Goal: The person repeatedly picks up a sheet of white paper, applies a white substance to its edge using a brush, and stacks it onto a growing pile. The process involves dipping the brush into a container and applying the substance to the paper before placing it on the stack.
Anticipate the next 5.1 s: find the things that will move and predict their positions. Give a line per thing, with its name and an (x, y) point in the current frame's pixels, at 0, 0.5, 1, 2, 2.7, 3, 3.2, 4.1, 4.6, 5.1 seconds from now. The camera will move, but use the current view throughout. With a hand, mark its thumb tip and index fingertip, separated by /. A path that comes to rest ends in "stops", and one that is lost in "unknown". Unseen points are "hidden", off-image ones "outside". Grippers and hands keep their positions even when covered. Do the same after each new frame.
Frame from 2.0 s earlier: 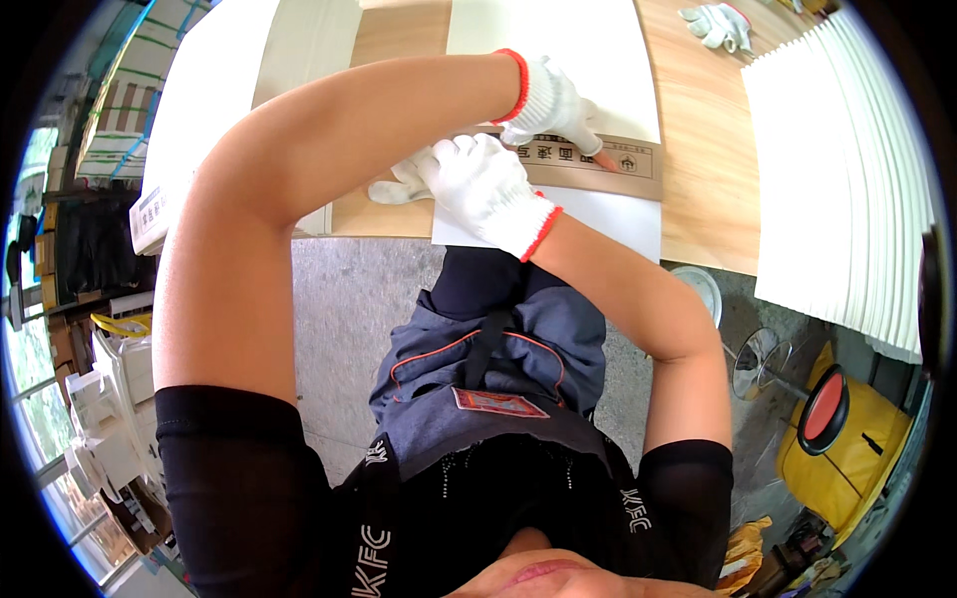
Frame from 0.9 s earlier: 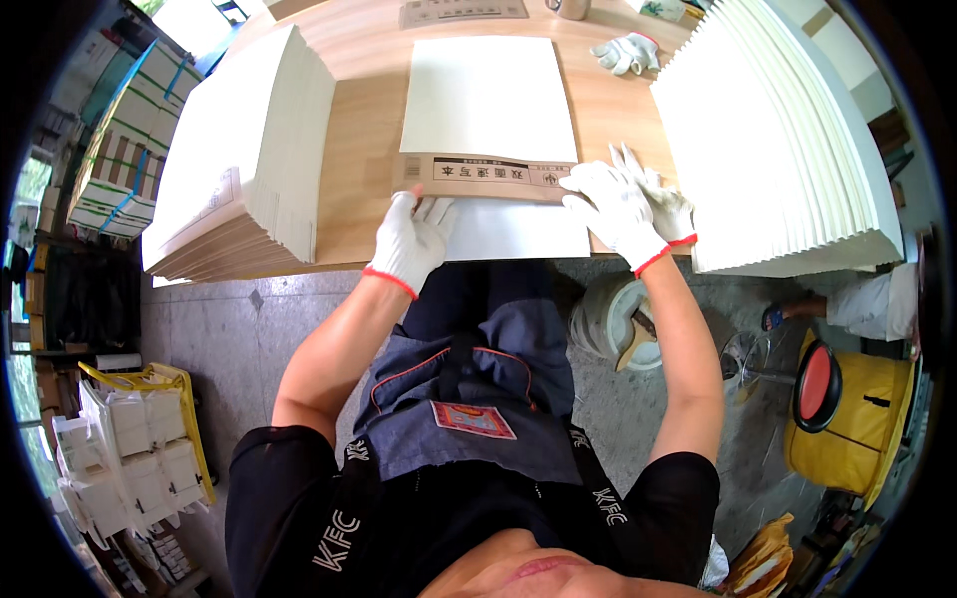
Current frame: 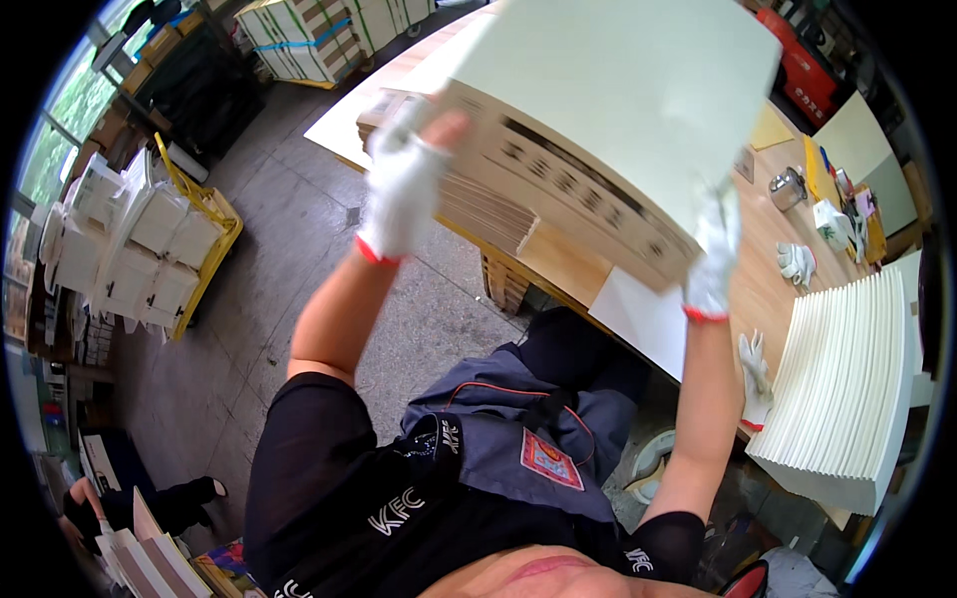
white sketch pad with brown label: (606, 120) (501, 77) (497, 78) (551, 84) stops
white sketch pad: (902, 374) (902, 374) (902, 374) (902, 374) (902, 374) (895, 397) (894, 405) (893, 398) (898, 395) (904, 367)
left hand: (472, 121)/(462, 91) (388, 103)/(388, 100) (387, 95)/(387, 86) (386, 137)/(354, 103) (856, 419)/(881, 415) (874, 408)/(882, 413) (879, 400)/(881, 413) (879, 382)/(883, 404) (908, 399)/(900, 386) (898, 386)/(894, 393)
right hand: (710, 190)/(712, 170) (578, 118)/(595, 138) (577, 104)/(597, 108) (664, 306)/(678, 275) (669, 366)/(703, 330) (675, 400)/(706, 371) (672, 408)/(696, 381) (664, 421)/(685, 395) (658, 429)/(674, 406) (661, 438)/(675, 417)

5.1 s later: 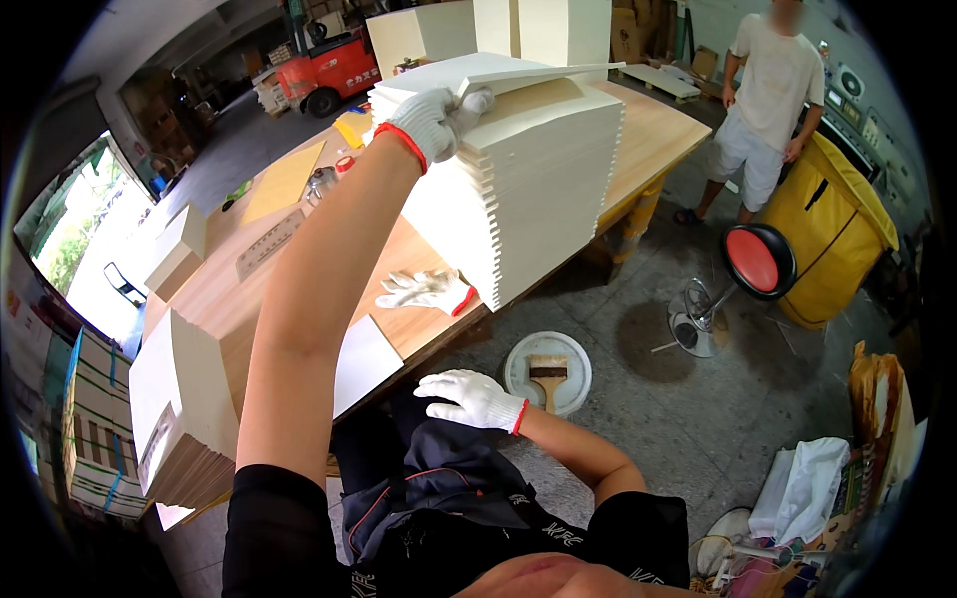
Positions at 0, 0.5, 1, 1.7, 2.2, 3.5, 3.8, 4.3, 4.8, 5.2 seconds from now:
white sketch pad: (486, 72) (361, 176) (312, 329) (310, 333) (311, 331) (308, 331) (306, 331) stops
brown printed label strip with white back: (359, 363) (359, 363) (359, 363) (353, 399) (352, 401) (348, 401) (346, 401) (344, 397) (331, 370) (328, 367)
left hand: (454, 98)/(467, 101) (274, 264)/(291, 247) (277, 380)/(278, 373) (312, 430)/(284, 411) (313, 433)/(289, 417) (314, 432)/(291, 419) (314, 432)/(289, 413) (327, 432)/(309, 397) (311, 400)/(306, 394) (313, 392)/(302, 382)
right hand: (431, 413)/(421, 392) (444, 274)/(416, 297) (371, 308)/(384, 318) (397, 354)/(390, 315) (400, 360)/(393, 322) (401, 359)/(395, 322) (401, 359)/(393, 321) (401, 356)/(392, 314) (347, 348)/(366, 329) (356, 351)/(369, 333)

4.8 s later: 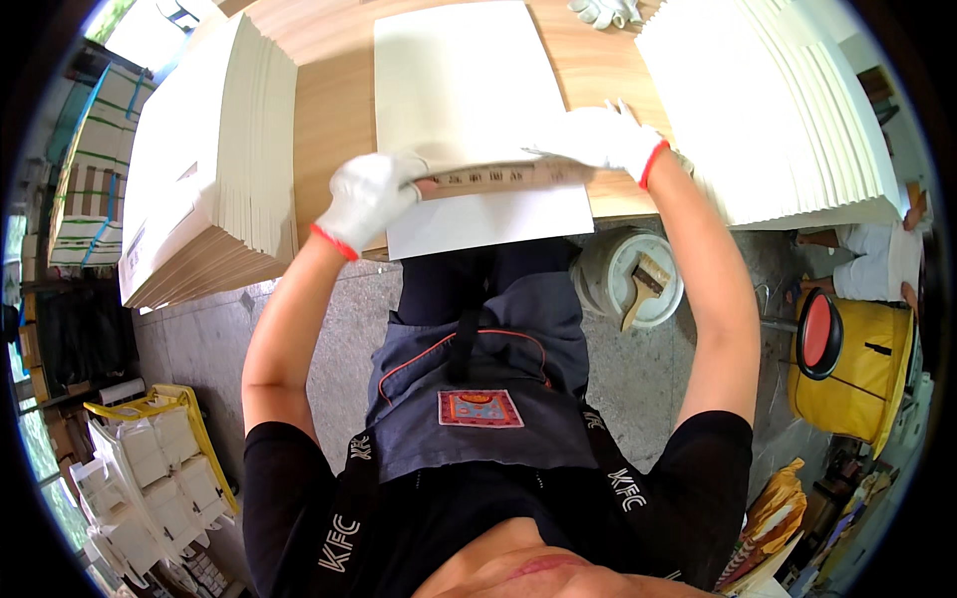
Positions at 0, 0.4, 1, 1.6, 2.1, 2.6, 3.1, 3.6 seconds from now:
white sketch pad: (467, 93) (467, 92) (474, 86) (472, 92) (467, 84) (477, 91) (473, 85) (450, 83)
loose white glove with red cuff: (673, 157) (673, 157) (636, 138) (366, 212) (462, 186) (666, 152) (662, 164) (662, 164)
brown printed label strip with white back: (490, 176) (477, 165) (479, 167) (487, 168) (463, 170) (484, 165) (476, 159) (470, 144)
left hand: (424, 195)/(418, 182) (427, 182)/(410, 160) (424, 168)/(502, 164) (442, 166)/(510, 165) (432, 164)/(488, 163) (459, 221)/(494, 190) (383, 182)/(396, 177) (375, 155)/(363, 141)
right hand: (525, 158)/(541, 140) (521, 161)/(537, 144) (636, 154)/(641, 141) (407, 204)/(386, 182) (505, 186)/(511, 186) (621, 154)/(605, 126) (561, 173)/(558, 154) (541, 96)/(529, 96)

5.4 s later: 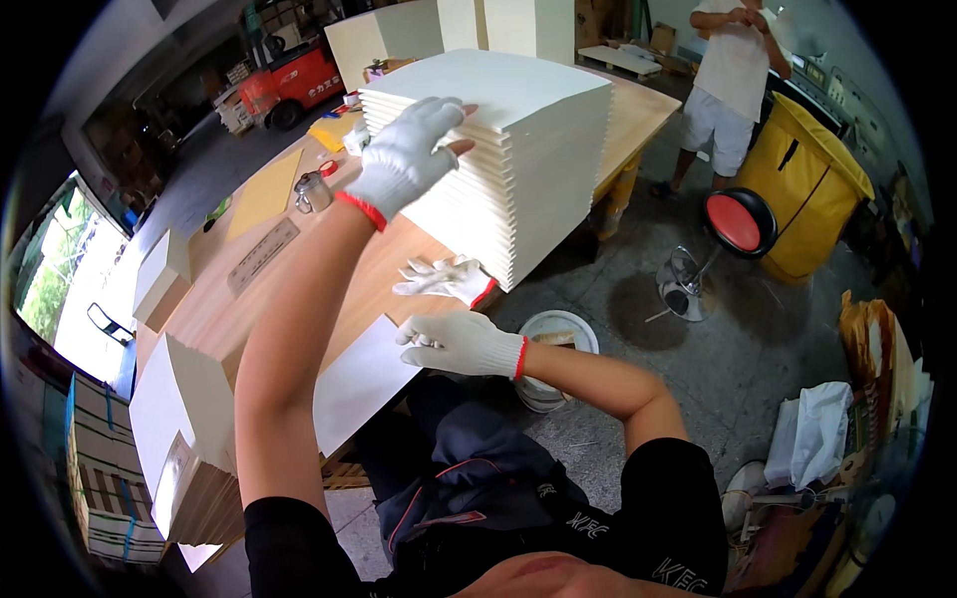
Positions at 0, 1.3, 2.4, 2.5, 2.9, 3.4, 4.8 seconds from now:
white sketch pad: (493, 82) (498, 80) (334, 331) stops
left hand: (457, 145)/(465, 117) (459, 84)/(474, 103) (299, 390)/(297, 380) (303, 392)/(299, 385) (344, 439)/(303, 416) stops
right hand: (410, 359)/(410, 341) (548, 149)/(527, 113) (381, 295)/(392, 302) (388, 299)/(399, 300) (415, 332)/(414, 299) (415, 353)/(410, 318) (416, 350)/(410, 316)

